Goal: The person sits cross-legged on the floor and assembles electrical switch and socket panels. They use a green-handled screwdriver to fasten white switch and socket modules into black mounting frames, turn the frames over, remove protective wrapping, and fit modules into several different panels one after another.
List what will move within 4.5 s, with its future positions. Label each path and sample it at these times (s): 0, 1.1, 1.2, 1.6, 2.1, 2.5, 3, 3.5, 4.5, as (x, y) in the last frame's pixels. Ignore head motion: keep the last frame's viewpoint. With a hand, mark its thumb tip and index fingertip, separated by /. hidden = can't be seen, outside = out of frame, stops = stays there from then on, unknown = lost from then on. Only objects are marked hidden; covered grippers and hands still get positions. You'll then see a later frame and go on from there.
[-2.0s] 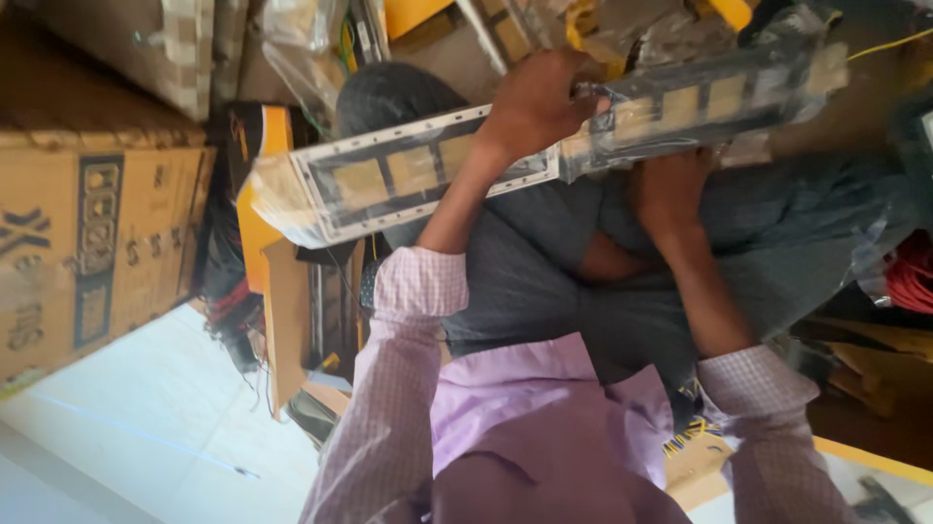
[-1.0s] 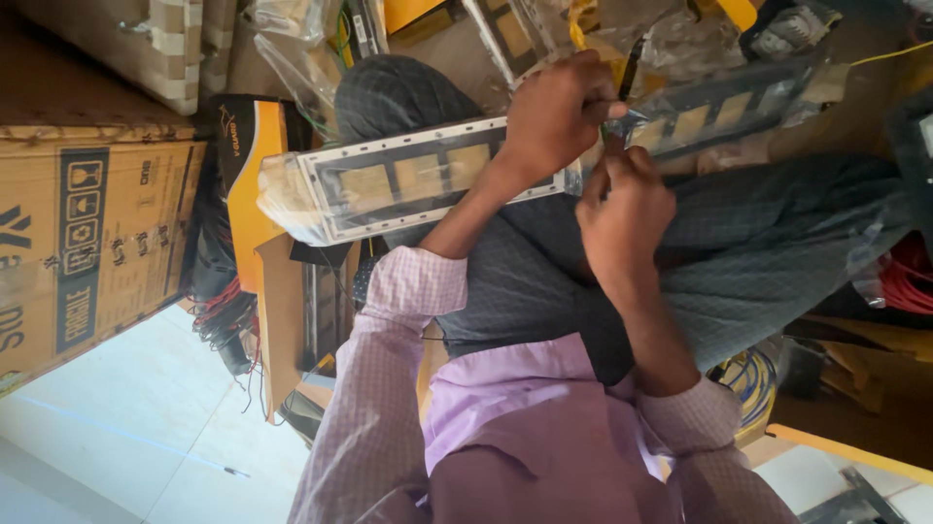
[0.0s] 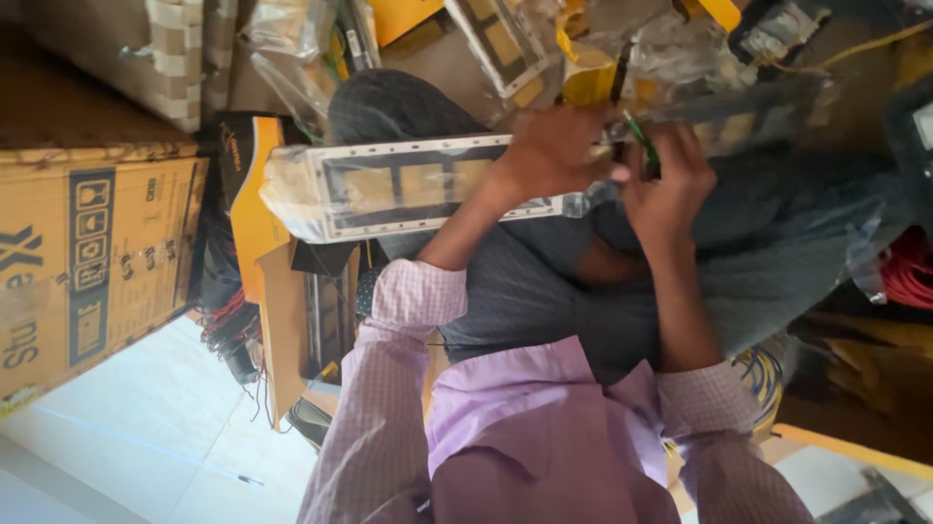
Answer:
white-edged panel in plastic wrap: (430, 185) (435, 183) (434, 186) (443, 192) (452, 190) (470, 198) (497, 225) (545, 270) (350, 191)
black mounting frame: (722, 119) (744, 132) (746, 135) (741, 142) (770, 150) (770, 160) (776, 164) (792, 187) (782, 304)
green-handled screwdriver: (640, 138) (670, 194) (653, 199) (671, 235) (685, 230) (763, 224) (760, 283) (876, 221) hidden
small clear packet of screws: hidden hidden hidden hidden (630, 229) (658, 249) (670, 258) (649, 284) (611, 331)
left hand: (624, 170)/(614, 123) (643, 158)/(645, 150) (633, 150)/(640, 137) (638, 144)/(640, 133) (657, 190)/(659, 190) (691, 188)/(693, 172) (727, 198)/(713, 194) (735, 271)/(736, 241) (358, 105)/(342, 96)
right hand: (630, 139)/(639, 132) (643, 198)/(662, 173) (637, 202)/(649, 178) (641, 211)/(653, 215) (663, 210)/(701, 197) (680, 210)/(709, 207) (701, 239)/(724, 239) (776, 195)/(777, 197) outside

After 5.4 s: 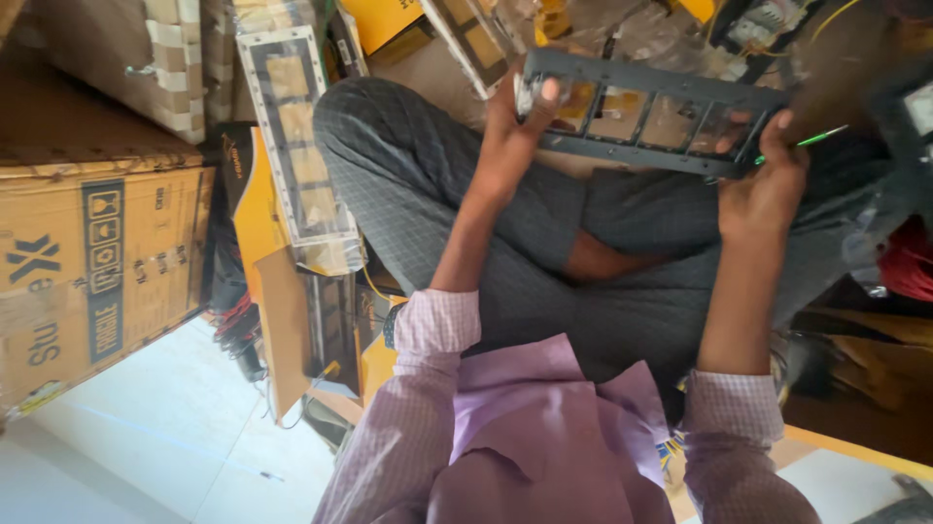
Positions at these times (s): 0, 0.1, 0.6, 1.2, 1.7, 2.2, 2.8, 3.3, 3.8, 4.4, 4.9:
black mounting frame: (656, 116) (661, 108) (670, 120) (670, 103) (691, 106) (695, 109) (677, 102) (674, 104) (708, 114) (765, 99) (736, 129)
green-handled screwdriver: (795, 146) (813, 140) (834, 135) (840, 137) (854, 152) (858, 156) (828, 157) (831, 162) (843, 180) (853, 170) (862, 163)
small clear packet of screws: (528, 93) (548, 90) (557, 108) (582, 85) (589, 83) (584, 84) (559, 77) (537, 80) (557, 85) (606, 169) (680, 129)
left hand: (548, 79)/(551, 56) (522, 65)/(544, 44) (559, 120)/(572, 90) (531, 75)/(556, 64) (598, 104)/(593, 52) (567, 74)/(573, 46) (519, 65)/(526, 60) (497, 81)/(500, 65) (581, 83)/(549, 57) (625, 168)/(645, 109) (660, 155)/(671, 72)
right hand: (786, 116)/(764, 115) (800, 109)/(775, 111) (814, 113)/(784, 127) (810, 110)/(780, 126) (825, 127)/(789, 139) (829, 133)/(787, 144) (806, 132)/(769, 139) (800, 131)/(770, 141) (825, 144)/(796, 146) (882, 167)/(859, 160) (837, 142)/(819, 150)

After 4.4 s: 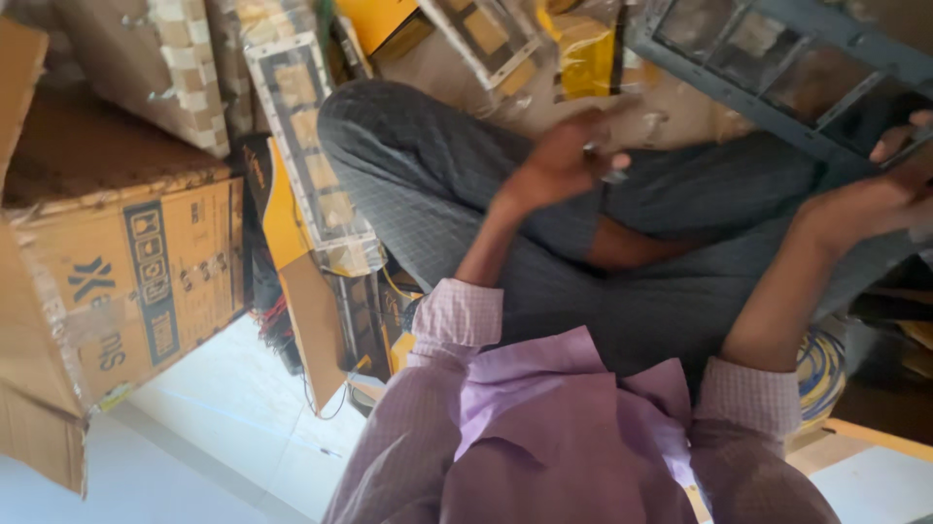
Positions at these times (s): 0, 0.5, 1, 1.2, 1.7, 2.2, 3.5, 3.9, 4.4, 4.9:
black mounting frame: (795, 65) (750, 110) (718, 122) (719, 129) (709, 120) (697, 136) (657, 202) stops
green-handled screwdriver: (892, 148) (905, 137) (874, 134) (874, 133) (871, 128) (830, 125) (806, 112) (804, 95) (801, 75) (805, 82)
small clear packet of screws: (605, 163) (665, 129) (637, 168) (589, 174) (616, 167) hidden hidden hidden hidden hidden
left hand: (626, 161)/(643, 97) (645, 157)/(651, 66) (596, 161)/(609, 145) (587, 144)/(590, 150) (597, 125)/(605, 138) (759, 100)/(793, 67) (527, 176)/(535, 140) (371, 288)/(372, 283) (381, 331)/(382, 317) (376, 277)/(382, 269)
right hand: outside/(908, 131) (874, 115)/(854, 124) (841, 118)/(812, 131) (841, 109)/(814, 139) (825, 125)/(815, 128) (805, 106)/(777, 120) (783, 156)/(796, 138) (805, 59)/(810, 49) (820, 127)/(823, 117) (823, 123)/(823, 111)

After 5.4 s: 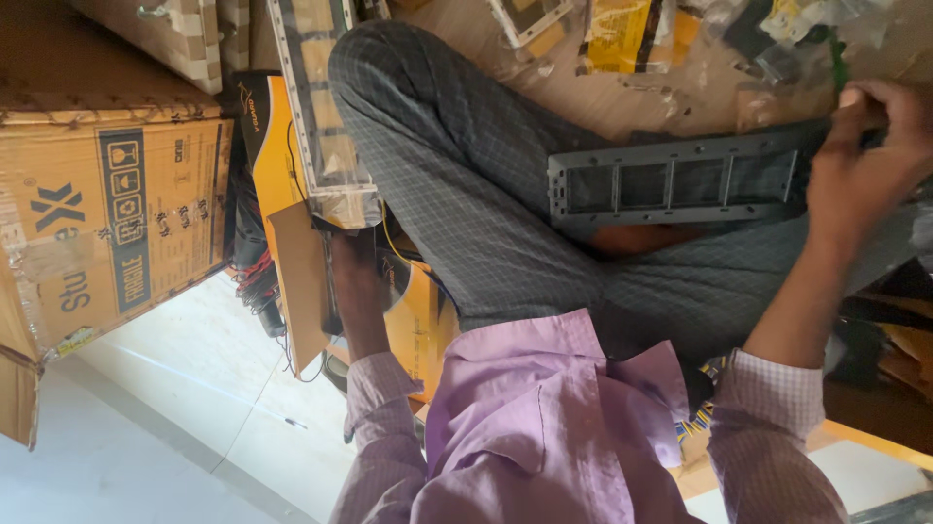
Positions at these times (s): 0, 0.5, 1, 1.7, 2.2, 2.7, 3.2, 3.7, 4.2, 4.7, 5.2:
black mounting frame: (681, 182) (681, 182) (681, 182) (681, 182) (681, 182) (681, 182) (676, 178) (685, 146) (712, 113) stops
green-handled screwdriver: (838, 65) (831, 55) hidden hidden hidden hidden hidden hidden (894, 13) (716, 63) (752, 56)
white and grey socket module: hidden hidden hidden hidden (708, 60) (692, 51) (680, 28) (678, 30) (655, 11) (674, 33) (696, 43)
clear plastic wrapper: hidden hidden hidden hidden (692, 99) (673, 86) (665, 67) (670, 60) (665, 46) (687, 84) (711, 79)
left hand: (369, 243)/(362, 221) (329, 228)/(324, 205) (350, 231)/(352, 220) (477, 221)/(471, 223) (724, 71)/outside (713, 39)/(710, 24) outside (698, 8)/outside outside (705, 17)/(701, 2) (709, 35)/(722, 15)
right hand: (854, 114)/(848, 108) (830, 94)/(833, 93) (834, 103)/(836, 97) outside (777, 48)/(780, 22) (742, 31)/(749, 38) (827, 83)/(862, 68) (820, 81)/(856, 55) (852, 57)/(877, 42) (719, 79)/(723, 53) (751, 75)/(751, 66)

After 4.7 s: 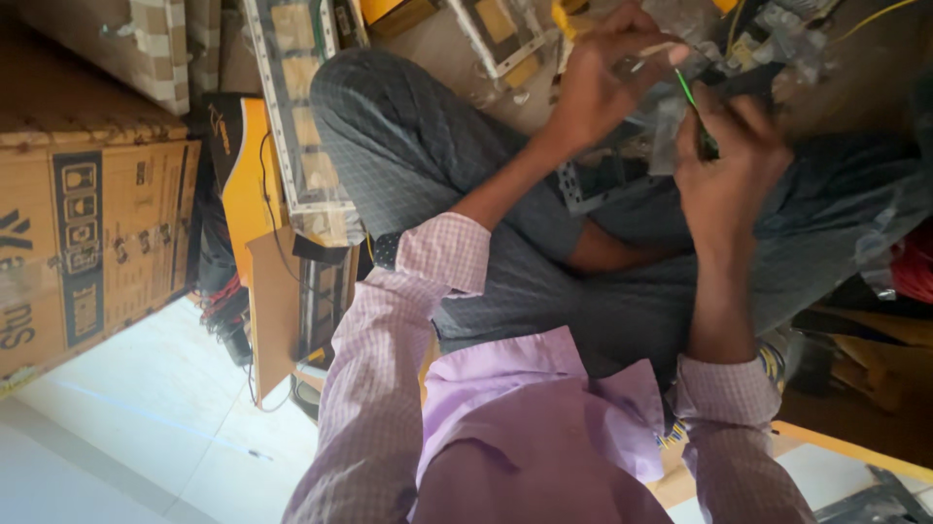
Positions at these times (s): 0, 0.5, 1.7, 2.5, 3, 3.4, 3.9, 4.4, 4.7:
green-handled screwdriver: (691, 99) (719, 92) (695, 138) (680, 140) (698, 142) (804, 119) (871, 104) (848, 147) (833, 114)
white and grey socket module: (650, 70) (671, 80) (667, 77) (659, 58) (657, 65) (681, 85) (673, 79) (675, 88) (671, 92)
clear plastic wrapper: (663, 116) (710, 101) (681, 139) (680, 83) (685, 115) (755, 101) (815, 100) (797, 150) (805, 89)
left hand: (679, 57)/(674, 43) (683, 73)/(695, 55) (685, 70)/(663, 64) (676, 37)/(659, 37) (653, 42)/(653, 40) (699, 81)/(706, 27) (698, 68)/(696, 52) (681, 73)/(711, 54) (678, 98)/(694, 79)
right hand: (694, 113)/(697, 90) (719, 109)/(719, 101) (664, 107)/(662, 101) (658, 113)/(679, 84) (677, 123)/(693, 118) (752, 110)/(747, 112) (848, 95)/(855, 98) (853, 100)/(839, 104) (807, 120)/(827, 97)

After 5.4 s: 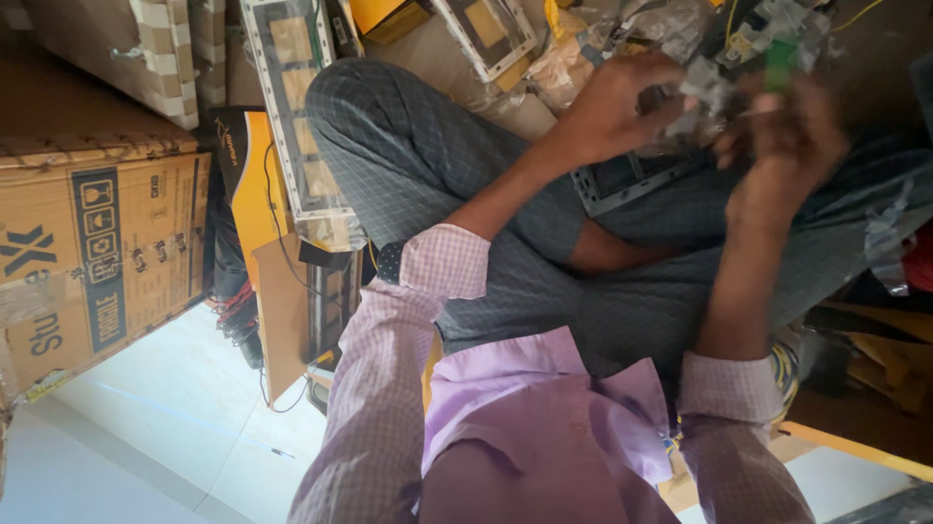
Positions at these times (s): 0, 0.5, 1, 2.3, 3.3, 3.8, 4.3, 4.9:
black mounting frame: (685, 137) (685, 137) (685, 137) (685, 137) (685, 137) (690, 127) (704, 126) (692, 172)
green-handled screwdriver: (778, 70) (882, 83) (707, 114) (717, 142) (839, 130) (843, 139) (848, 148) (674, 163)
white and grey socket module: (665, 99) (653, 79) (659, 106) (660, 78) (843, 63) (851, 87) (755, 160) (611, 174)
clear plastic wrapper: (709, 87) (780, 40) (780, 40) (780, 40) hidden hidden hidden hidden
left hand: (683, 107)/(681, 81) (653, 71)/(679, 11) (658, 102)/(675, 91) (681, 65)/(699, 62) unknown
right hand: (780, 101)/(774, 90) (831, 99)/(852, 98) (674, 122)/(705, 118) (685, 121)/(698, 102) (829, 113)/(860, 81) (886, 126)/(850, 92) (790, 164)/(804, 145) (638, 166)/(641, 148)

